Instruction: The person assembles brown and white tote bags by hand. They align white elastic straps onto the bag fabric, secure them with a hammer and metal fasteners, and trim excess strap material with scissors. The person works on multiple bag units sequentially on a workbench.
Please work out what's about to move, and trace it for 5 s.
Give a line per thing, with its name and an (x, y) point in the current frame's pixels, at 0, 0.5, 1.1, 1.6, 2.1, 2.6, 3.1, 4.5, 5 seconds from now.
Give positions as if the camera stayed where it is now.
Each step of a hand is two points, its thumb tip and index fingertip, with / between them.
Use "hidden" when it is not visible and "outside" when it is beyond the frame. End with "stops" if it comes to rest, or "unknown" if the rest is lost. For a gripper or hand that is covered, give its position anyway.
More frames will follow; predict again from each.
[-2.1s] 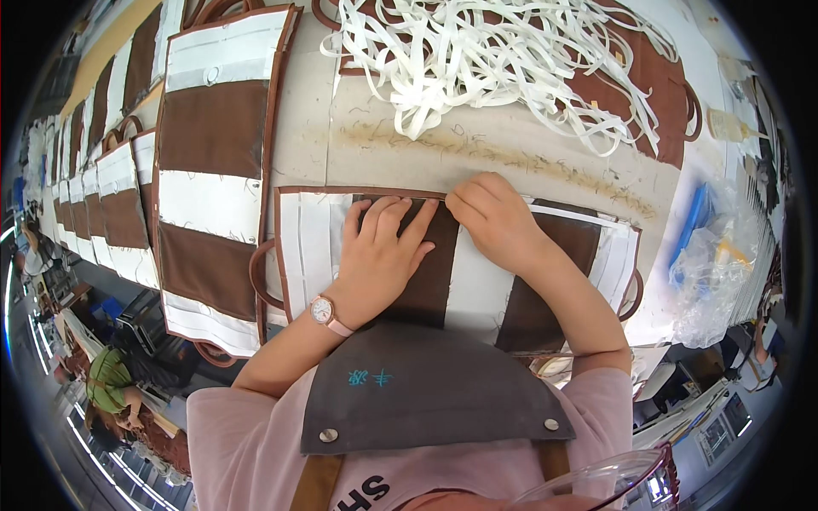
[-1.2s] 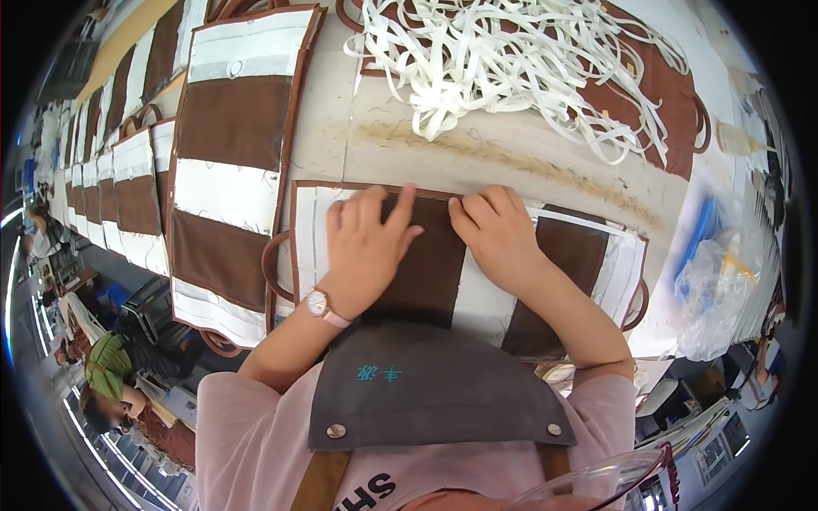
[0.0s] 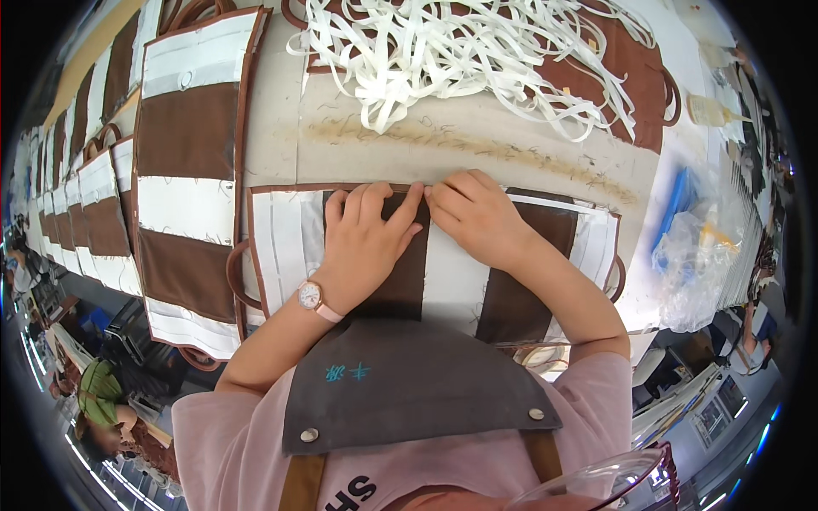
white elastic strap: (521, 198) (455, 191) (461, 191) (556, 206) (548, 204) (566, 208) (505, 198) (507, 199) (514, 201)
left hand: (408, 228)/(417, 189) (419, 223)/(426, 189) (426, 213)/(442, 180) (425, 210)/(439, 195) (426, 212)/(449, 193) (433, 219)/(456, 199) (460, 223)/(495, 205) (466, 224)/(493, 198) (470, 222)/(502, 205)
right hand: (445, 220)/(433, 203) (467, 203)/(456, 184) (475, 201)/(472, 186) (493, 206)/(491, 199) (482, 206)/(476, 201) (504, 211)/(501, 200) (516, 201)/(513, 190) (504, 224)/(503, 207) (526, 207)/(531, 193)

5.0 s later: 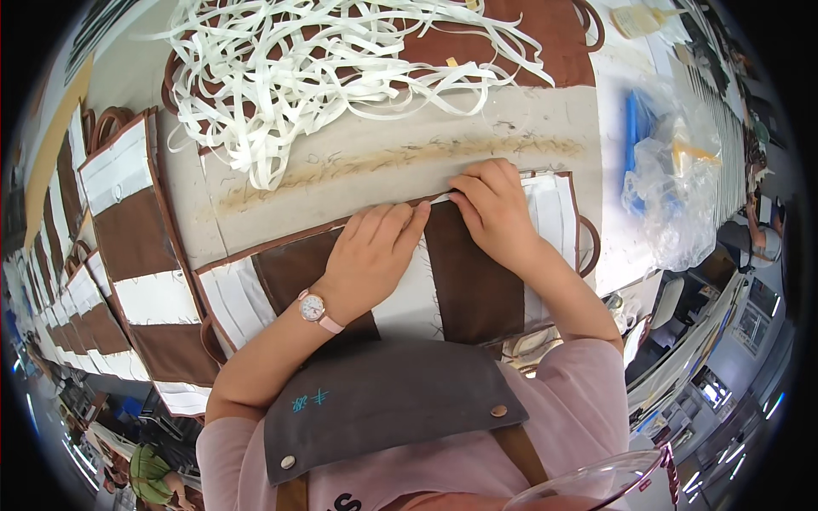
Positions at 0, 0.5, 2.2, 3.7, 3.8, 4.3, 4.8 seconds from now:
brown and white striped tote bag panel: (410, 286) (411, 283) (407, 286) (310, 312) (310, 311) (305, 292) (300, 297)
white elastic strap: (440, 198) (442, 195) (474, 190) (419, 201) (418, 202) (401, 220) hidden
left hand: (402, 236)/(426, 208) (408, 234)/(436, 203) (420, 225)/(443, 202) (173, 283)/(164, 271) (255, 273)/(254, 248) (416, 293)/(424, 249) (411, 292)/(403, 242)
right hand: (457, 199)/(453, 184) (461, 197)/(454, 186) (493, 205)/(476, 191) (446, 201)/(447, 192) (445, 202)/(440, 191) (425, 222)/(414, 209) (433, 243)/(418, 225)

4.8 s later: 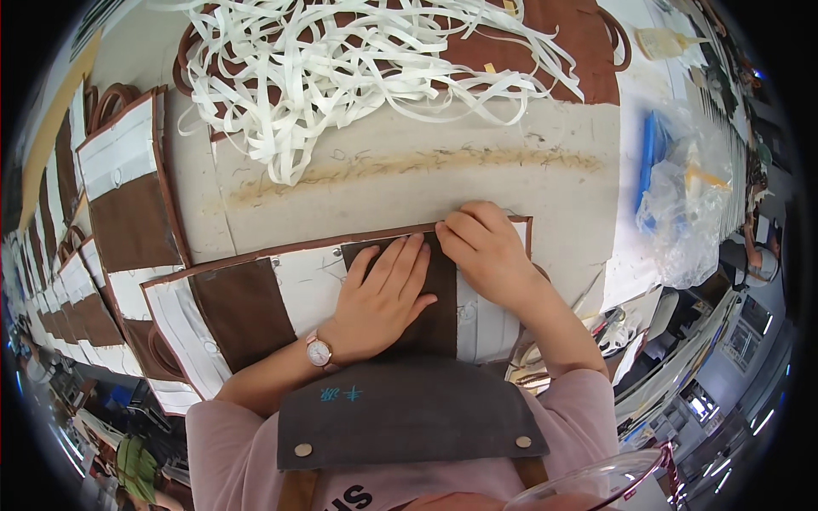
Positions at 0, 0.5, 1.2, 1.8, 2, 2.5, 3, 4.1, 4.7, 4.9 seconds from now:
left hand: (427, 299)/(424, 248) (424, 297)/(413, 245) (408, 287)/(397, 234) (423, 292)/(426, 247) (435, 292)/(442, 243) (438, 278)/(444, 234) (431, 275)/(435, 234) (439, 276)/(456, 237) (459, 282)/(463, 234) (455, 278)/(461, 233)
right hand: (454, 251)/(441, 231) (438, 262)/(430, 234) (431, 256)/(425, 237) (438, 244)/(433, 223) (472, 229)/(472, 215) (460, 231)/(455, 219) (460, 243)/(450, 232) (484, 226)/(483, 215) (487, 253)/(483, 236) (485, 255)/(482, 240)

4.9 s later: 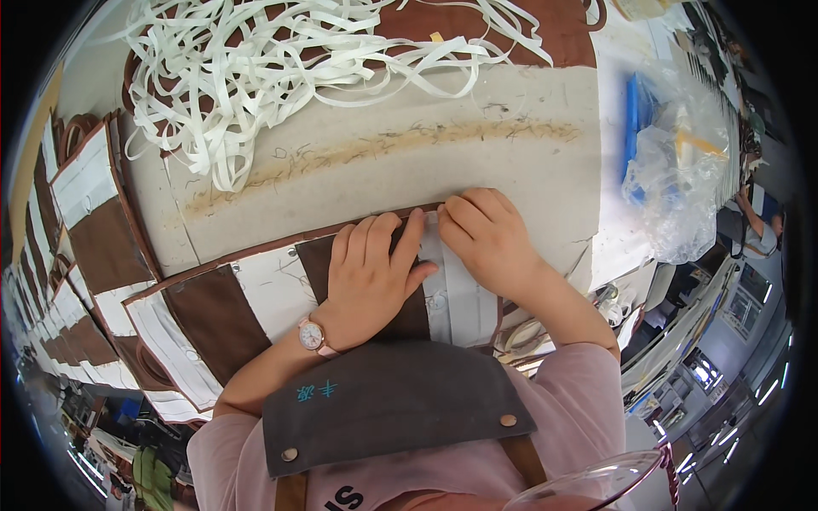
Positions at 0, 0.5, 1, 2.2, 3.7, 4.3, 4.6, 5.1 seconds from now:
left hand: (422, 266)/(422, 219) (427, 263)/(430, 219) (428, 259)/(432, 216) (429, 256)/(448, 215) (437, 256)/(457, 212) (434, 257)/(450, 213) stops
right hand: (452, 240)/(447, 224) (456, 226)/(453, 208) (474, 220)/(469, 201) (474, 223)/(470, 199) (478, 239)/(470, 209) (481, 236)/(476, 206) (491, 247)/(489, 221) (475, 246)/(472, 209)

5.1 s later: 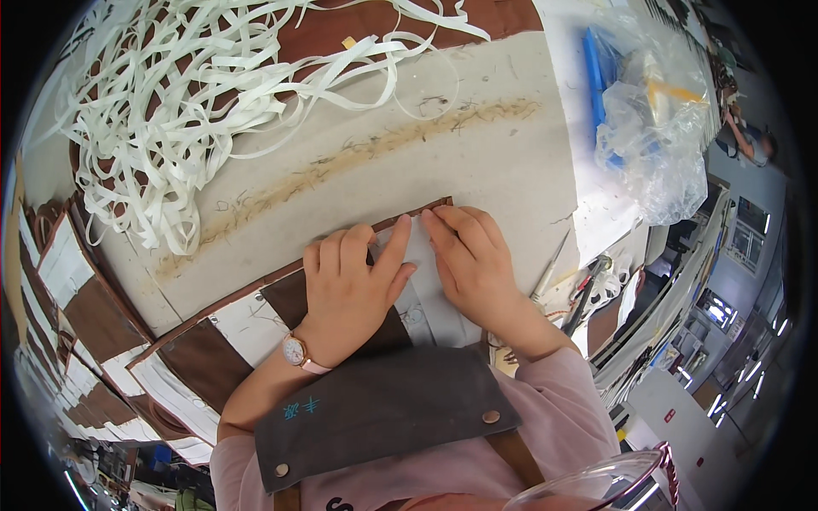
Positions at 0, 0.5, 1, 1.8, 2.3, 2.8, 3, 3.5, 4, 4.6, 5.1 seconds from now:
brown and white striped tote bag panel: (258, 335) (257, 335) (257, 335) (260, 337) (259, 338) (260, 341) (262, 343) (267, 339) (272, 337) (279, 328) (279, 330)
small metal hammer: (583, 291) (583, 291) (583, 291) (583, 291) (583, 291) (583, 291) (583, 291) (583, 291) (593, 264) (599, 264) (465, 207)
left hand: (402, 268)/(407, 221) (400, 268)/(406, 226) (397, 268)/(397, 226) (401, 270)/(404, 229) (415, 262)/(423, 213) (410, 257)/(417, 215) (412, 258)/(416, 216) (411, 275)/(418, 229) (399, 279)/(398, 238) (401, 282)/(400, 240) (398, 334)/(406, 295)
right hand: (443, 251)/(430, 214) (439, 254)/(424, 214) (436, 252)/(425, 213) (446, 237)/(433, 209) (450, 240)/(438, 211) (545, 248)/(556, 235) (549, 254)/(562, 238) (476, 236)/(457, 195) (585, 276)/(596, 275) (587, 284)/(594, 279) (491, 240)/(496, 240)

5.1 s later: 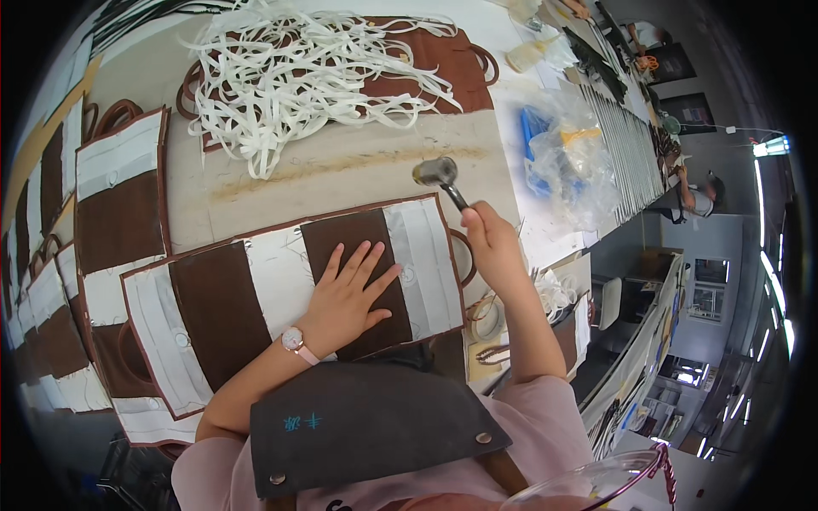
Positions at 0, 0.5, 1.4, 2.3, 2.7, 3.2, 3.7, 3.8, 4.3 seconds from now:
brown and white striped tote bag panel: (286, 294) (293, 293) (294, 300) (294, 302) (289, 302) (291, 306) (302, 299) (332, 285) (369, 272)
small metal hammer: (449, 187) (427, 210) (358, 182) (254, 241) (247, 225) (427, 179) (467, 206) (502, 194) (373, 169)
left hand: (388, 314)/(400, 269) (392, 313)/(403, 267) (322, 307)/(313, 258) (276, 321)/(256, 278) (264, 323)/(248, 285) (140, 342)/(121, 323) (129, 336)/(119, 315) (144, 330)/(134, 305) (265, 304)/(249, 260)
right hand: (463, 217)/(466, 228) (437, 223)/(452, 234) (362, 220)/(386, 229) (277, 244)/(305, 240) (275, 246)/(304, 238) (422, 207)/(438, 202) (477, 234)/(484, 228) (506, 223)/(510, 219) (385, 207)/(396, 216)

